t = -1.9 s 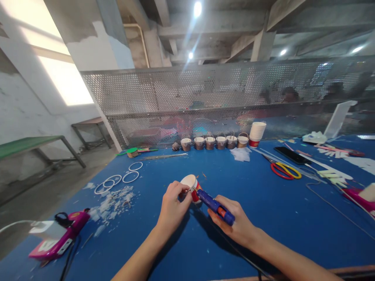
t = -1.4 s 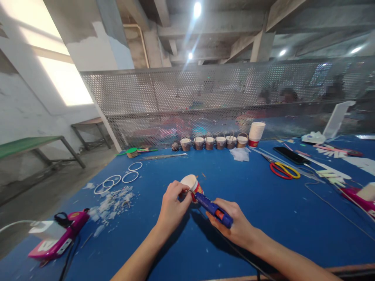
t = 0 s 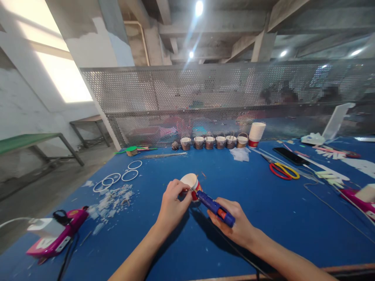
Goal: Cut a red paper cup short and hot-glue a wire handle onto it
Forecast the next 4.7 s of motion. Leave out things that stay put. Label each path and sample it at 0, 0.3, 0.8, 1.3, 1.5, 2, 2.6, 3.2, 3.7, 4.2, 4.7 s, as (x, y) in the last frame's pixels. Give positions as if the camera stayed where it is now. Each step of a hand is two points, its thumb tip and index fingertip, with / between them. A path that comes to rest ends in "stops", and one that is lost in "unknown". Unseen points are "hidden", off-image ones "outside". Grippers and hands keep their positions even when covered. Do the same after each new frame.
long thin wire: hidden hidden hidden hidden (235, 249) (235, 250) (230, 244) (232, 247) (230, 245) stops

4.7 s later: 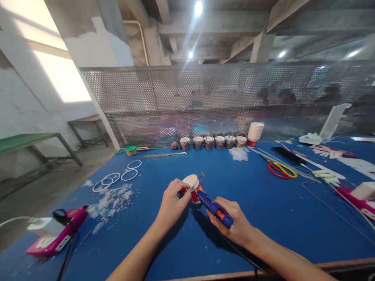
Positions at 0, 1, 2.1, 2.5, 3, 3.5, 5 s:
blue hot glue gun: (214, 208) (221, 187) (226, 190) (226, 190) (226, 190) (226, 190) (217, 178)
long thin wire: (229, 243) (218, 225) hidden hidden hidden hidden (227, 225)
left hand: (188, 190)/(191, 195) (185, 188)/(189, 191) (190, 190)/(192, 195) (191, 191)/(193, 195) (187, 192)/(192, 196) (189, 189)/(190, 195) (183, 183)/(182, 186)
right hand: (211, 213)/(214, 218) (217, 189)/(219, 186) (197, 190)/(197, 194) (197, 190)/(198, 195) (198, 190)/(197, 193) (199, 189)/(198, 194) (215, 187)/(214, 189)

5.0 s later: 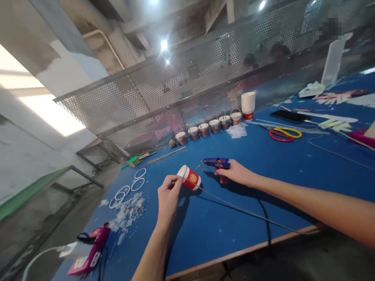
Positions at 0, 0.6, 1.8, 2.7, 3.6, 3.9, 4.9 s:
red and white paper cup: (189, 178) (197, 180) (199, 179) (199, 183) (200, 187) (199, 187) (195, 181)
blue hot glue gun: (217, 164) (219, 184) (216, 191) (218, 189) (220, 183) (220, 183) (233, 169)
long thin wire: (234, 207) (243, 213) (248, 218) (242, 218) (240, 217) (240, 217) (237, 211)
left hand: (182, 179)/(183, 182) (192, 180)/(192, 184) (193, 182)/(194, 184) (190, 185)/(194, 187) (190, 186)/(193, 187) (189, 185)/(192, 187) (188, 182)/(189, 185)
right hand: (217, 173)/(216, 176) (218, 190)/(222, 192) (216, 194)/(219, 194) (215, 193)/(220, 195) (216, 189)/(224, 193) (216, 190)/(224, 193) (224, 158)/(224, 154)

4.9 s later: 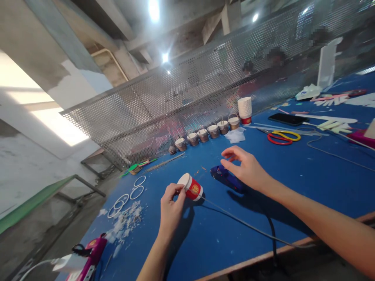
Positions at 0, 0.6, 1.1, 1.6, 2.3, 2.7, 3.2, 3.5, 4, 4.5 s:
red and white paper cup: (191, 187) (194, 189) (200, 197) (201, 201) (193, 188) (198, 186) (198, 190) (195, 187) (192, 185) (190, 185)
blue hot glue gun: (225, 176) (225, 176) (225, 176) (225, 176) (225, 176) (225, 176) (225, 176) (225, 176) (220, 173) (208, 185)
long thin wire: (234, 219) (258, 228) (269, 229) (271, 231) hidden hidden hidden (242, 216) (238, 211) (224, 208)
left hand: (183, 189)/(185, 192) (190, 192)/(193, 197) (191, 194)/(194, 201) (189, 193)/(191, 204) (190, 193)/(197, 195) (194, 193)/(198, 191) (195, 193)/(197, 195) (186, 190)/(189, 191) (182, 187)/(184, 187) (182, 188)/(184, 188)
right hand: (219, 163)/(219, 159) (199, 192)/(199, 196) (201, 188)/(202, 192) (200, 188)/(196, 188) (200, 190)/(198, 193) (200, 190)/(199, 190) (205, 194)/(201, 195) (221, 172)/(215, 170) (222, 179)/(221, 179) (204, 191)/(209, 193)

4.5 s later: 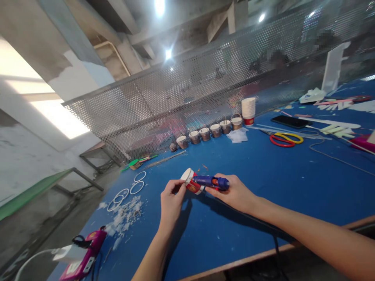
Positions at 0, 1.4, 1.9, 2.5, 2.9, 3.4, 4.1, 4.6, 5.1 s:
blue hot glue gun: (211, 182) (209, 190) (208, 192) (208, 190) (211, 183) (213, 181) (217, 170) (225, 172) (225, 172)
long thin wire: (226, 205) hidden hidden hidden (228, 208) (234, 212) (236, 211) (234, 209) (245, 225)
left hand: (184, 184)/(186, 184) (186, 185)/(188, 186) (187, 184)/(189, 186) (185, 185)/(187, 187) (184, 186)/(186, 187) (184, 186)/(185, 188) (181, 186)/(183, 187) (182, 185)/(184, 186) (189, 188)/(193, 189)
right hand: (207, 188)/(211, 190) (207, 195)/(212, 195) (207, 196)/(212, 197) (207, 194)/(213, 194) (210, 188)/(215, 191) (211, 187)/(217, 190) (211, 174)/(217, 184) (219, 163)/(225, 159) (199, 194)/(200, 196)

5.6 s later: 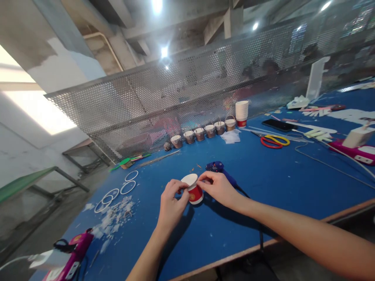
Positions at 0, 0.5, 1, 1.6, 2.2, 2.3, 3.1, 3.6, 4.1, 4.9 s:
blue hot glue gun: (220, 170) (220, 170) (220, 170) (220, 170) (220, 170) (220, 170) (220, 170) (216, 170) (209, 177) (205, 187)
long thin wire: (249, 225) hidden hidden hidden hidden hidden (232, 207) (232, 207) (229, 206) (230, 213)
left hand: (186, 189)/(189, 191) (188, 189)/(191, 191) (187, 190)/(191, 193) (191, 190)/(194, 188) (189, 189)/(191, 192) (190, 189)/(191, 191) (181, 183)/(181, 185) (181, 184)/(181, 184) (178, 185)/(180, 187) (181, 184)/(181, 187)
right hand: (198, 183)/(197, 186) (198, 185)/(198, 188) (197, 186)/(195, 181) (195, 189)/(194, 190) (200, 187)/(200, 191) (201, 186)/(200, 190) (221, 160)/(219, 161) (217, 176)/(215, 176) (206, 184)/(210, 186) (203, 194)/(210, 196)

